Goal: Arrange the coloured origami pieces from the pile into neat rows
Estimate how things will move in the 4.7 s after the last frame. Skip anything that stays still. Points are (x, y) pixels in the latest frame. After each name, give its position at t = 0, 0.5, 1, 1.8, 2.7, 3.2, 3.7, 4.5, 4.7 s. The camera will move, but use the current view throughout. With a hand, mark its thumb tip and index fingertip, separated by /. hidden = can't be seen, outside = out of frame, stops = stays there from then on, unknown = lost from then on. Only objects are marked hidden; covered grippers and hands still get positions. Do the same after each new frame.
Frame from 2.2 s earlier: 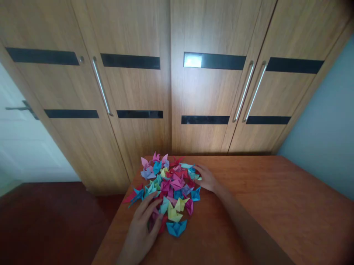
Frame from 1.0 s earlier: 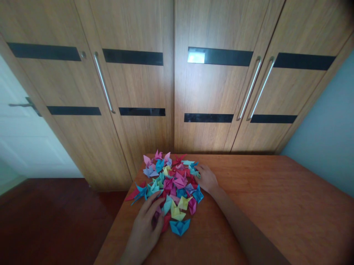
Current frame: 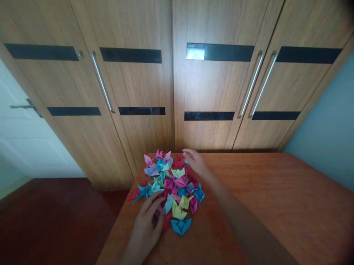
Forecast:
pale green origami boat: (178, 173) (190, 177) stops
sky blue origami boat: (196, 165) (196, 165) (162, 164) stops
left hand: (161, 211)/(167, 200) (163, 212)/(168, 199) (163, 210)/(167, 199) (242, 240)/(242, 243) (235, 218)/(238, 222) (234, 219)/(238, 222) stops
right hand: (185, 155)/(182, 151) (199, 169)/(195, 167) (199, 170)/(196, 161) (217, 178)/(213, 171) (217, 178)/(212, 176) stops

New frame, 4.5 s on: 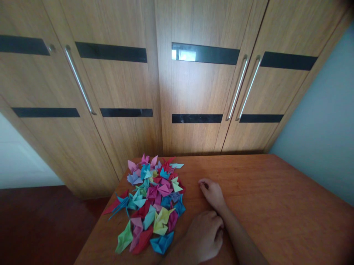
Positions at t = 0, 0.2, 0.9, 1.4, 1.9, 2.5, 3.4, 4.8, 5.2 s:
yellow origami boat: (164, 215) (164, 215) (164, 215) (164, 215) (164, 215) (164, 215) (166, 214) (198, 167) (194, 156)
left hand: (220, 233)/(223, 233) (220, 233)/(223, 233) (221, 236)/(223, 235) (221, 237)/(224, 235) (221, 233)/(224, 234) (222, 238)/(225, 237) (159, 223)/(162, 214) (196, 172)/(198, 171) (195, 158)/(194, 160)

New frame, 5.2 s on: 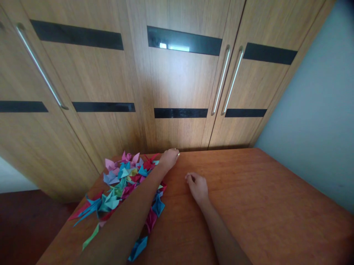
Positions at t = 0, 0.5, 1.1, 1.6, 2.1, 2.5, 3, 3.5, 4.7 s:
blue origami boat: (139, 248) (139, 248) (139, 248) (139, 248) (139, 248) (136, 248) (141, 239) (171, 181) (180, 161)
left hand: (178, 155)/(178, 157) (178, 157)/(178, 158) (172, 161)/(173, 159) (170, 166)/(170, 166) (142, 211)/(146, 202) (121, 257)/(128, 240) (125, 244)/(129, 239) (161, 182)/(164, 179) (177, 163)/(179, 163)
right hand: (189, 174)/(185, 179) (188, 175)/(185, 180) (188, 175)/(186, 181) (188, 176)/(185, 181) (186, 179)/(184, 184) (186, 181)/(184, 184) (186, 182)/(183, 185) (180, 181)/(177, 180) (184, 181)/(179, 183)

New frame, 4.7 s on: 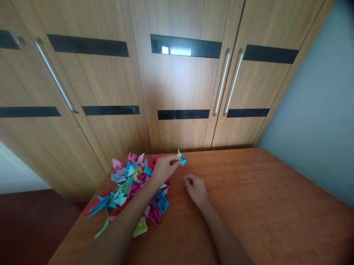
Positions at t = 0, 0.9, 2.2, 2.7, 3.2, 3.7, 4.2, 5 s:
blue origami boat: (183, 160) (187, 152) (186, 155) stops
red origami boat: hidden hidden hidden (122, 240) (121, 227) (171, 176) (173, 180) (180, 185)
left hand: (180, 162)/(182, 162) (188, 155)/(189, 156) (141, 204)/(144, 198) (113, 254)/(119, 236) (114, 240)/(115, 225) (164, 173)/(161, 174) (168, 178)/(169, 183) (174, 185)/(175, 181)
right hand: (187, 179)/(183, 181) (184, 181)/(181, 184) (183, 184)/(181, 187) (184, 185)/(181, 188) (183, 186)/(180, 189) (179, 183)/(178, 175) (180, 182)/(179, 181) (186, 179)/(185, 185)

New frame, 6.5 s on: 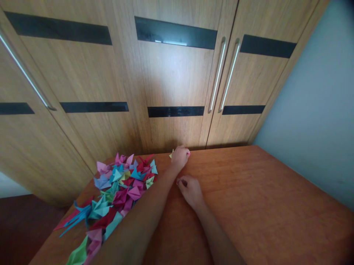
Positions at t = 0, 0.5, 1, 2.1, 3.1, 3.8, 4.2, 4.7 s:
yellow origami boat: (124, 244) (124, 244) (124, 244) (124, 244) (115, 239) (170, 186) (180, 179) (185, 157)
left hand: (189, 154)/(190, 156) (191, 153)/(191, 156) (191, 154)/(191, 156) (149, 191)/(152, 184) (106, 261)/(111, 250) (162, 193)/(165, 190) (174, 183)/(179, 183) (182, 161)/(184, 161)
right hand: (179, 180)/(179, 187) (180, 181)/(179, 187) (180, 181)/(179, 187) (178, 182)/(179, 190) (177, 183)/(177, 190) (178, 182)/(176, 182) (185, 176)/(183, 177) (190, 169)/(187, 172)

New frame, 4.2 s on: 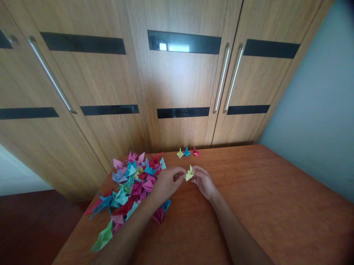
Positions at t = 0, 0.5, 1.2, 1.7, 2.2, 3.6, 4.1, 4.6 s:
yellow origami boat: (189, 174) (193, 154) (206, 150) (203, 149) (203, 151) (199, 153) stops
magenta origami boat: (158, 216) (158, 216) hidden hidden hidden (158, 213) (165, 201) (194, 167)
left hand: (184, 177)/(188, 177) (190, 157)/(192, 158) (204, 152)/(205, 154) (199, 153)/(201, 154) (203, 152)/(203, 152) (157, 224)/(159, 217) (155, 201)/(157, 197) (184, 190)/(186, 181)
right hand: (193, 171)/(192, 172) (198, 165)/(194, 168) (187, 176)/(183, 178) (187, 176)/(184, 180) (187, 176)/(184, 179) (186, 179)/(183, 183) (183, 183)/(178, 182) (200, 166)/(198, 171)

